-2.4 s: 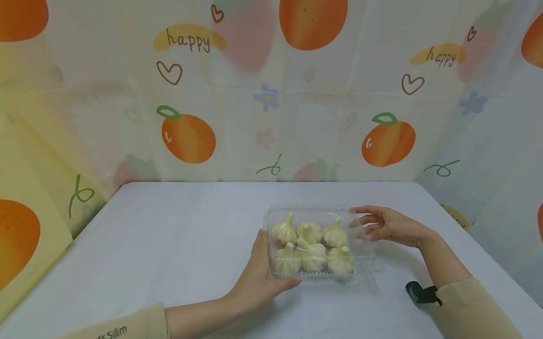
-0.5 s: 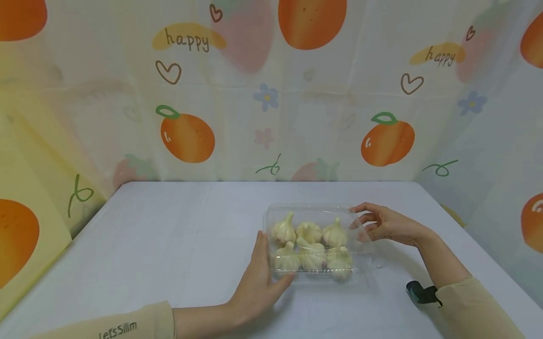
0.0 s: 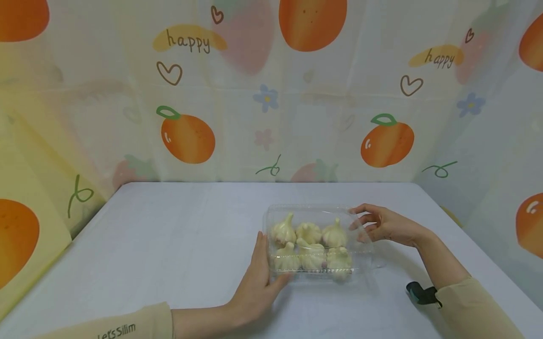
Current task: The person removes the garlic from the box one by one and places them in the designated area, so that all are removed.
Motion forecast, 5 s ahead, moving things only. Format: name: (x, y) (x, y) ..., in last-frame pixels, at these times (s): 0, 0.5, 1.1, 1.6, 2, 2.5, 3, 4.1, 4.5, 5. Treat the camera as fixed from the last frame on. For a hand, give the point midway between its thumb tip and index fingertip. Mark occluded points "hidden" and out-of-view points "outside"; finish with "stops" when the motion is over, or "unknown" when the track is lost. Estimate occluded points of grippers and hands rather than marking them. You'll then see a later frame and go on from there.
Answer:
left hand: (272, 249) (271, 251) (270, 251) (268, 251) (267, 252) (266, 251) (265, 252) (264, 253) (264, 251) (265, 237)

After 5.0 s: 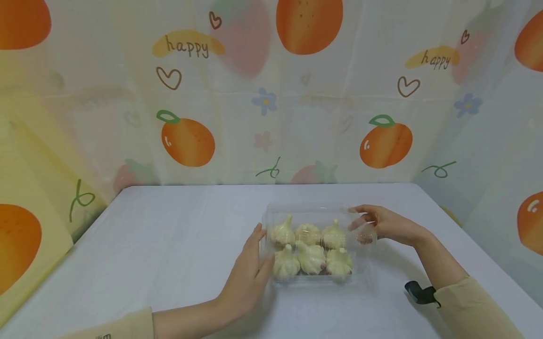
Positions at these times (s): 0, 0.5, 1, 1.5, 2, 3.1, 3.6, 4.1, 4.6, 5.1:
left hand: (264, 238) (261, 207) (261, 186) (257, 196) (259, 203) (272, 212) (283, 230) (287, 247) (287, 259) (286, 264)

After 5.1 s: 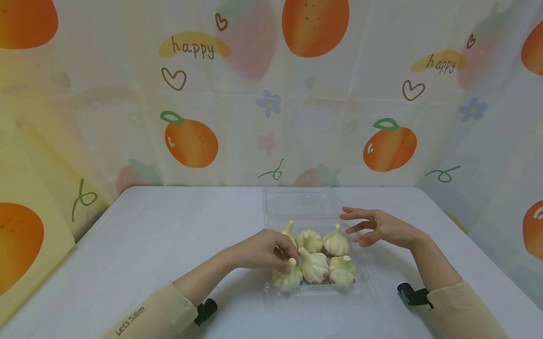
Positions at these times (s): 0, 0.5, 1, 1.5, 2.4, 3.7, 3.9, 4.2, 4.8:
white garlic bulb: (287, 274) (287, 274) (291, 265) (286, 251) (248, 217) (218, 213) stops
left hand: (289, 268) (291, 267) (292, 255) (286, 239) (245, 205) (216, 201) stops

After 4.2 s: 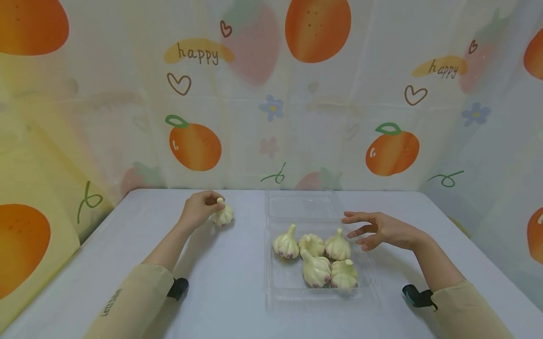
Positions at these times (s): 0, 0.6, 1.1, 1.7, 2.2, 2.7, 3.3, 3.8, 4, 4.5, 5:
left hand: (219, 203) (219, 207) (220, 209) (220, 207) (210, 190) (239, 194) (275, 214) (292, 230) (297, 237) (305, 250) (309, 261)

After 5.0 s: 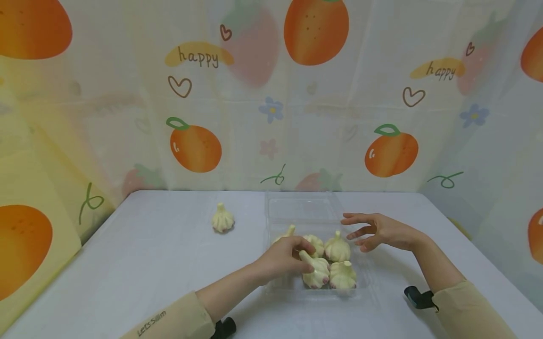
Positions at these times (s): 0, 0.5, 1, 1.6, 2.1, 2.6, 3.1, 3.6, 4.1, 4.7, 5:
white garlic bulb: (316, 272) (316, 272) (316, 273) (317, 273) (319, 263) (316, 257) (323, 268) (294, 272) (298, 269) (300, 272) (301, 272)
left hand: (308, 261) (310, 265) (308, 266) (308, 263) (308, 256) (304, 247) (299, 240) (305, 252) (299, 268) (299, 272) (301, 272)

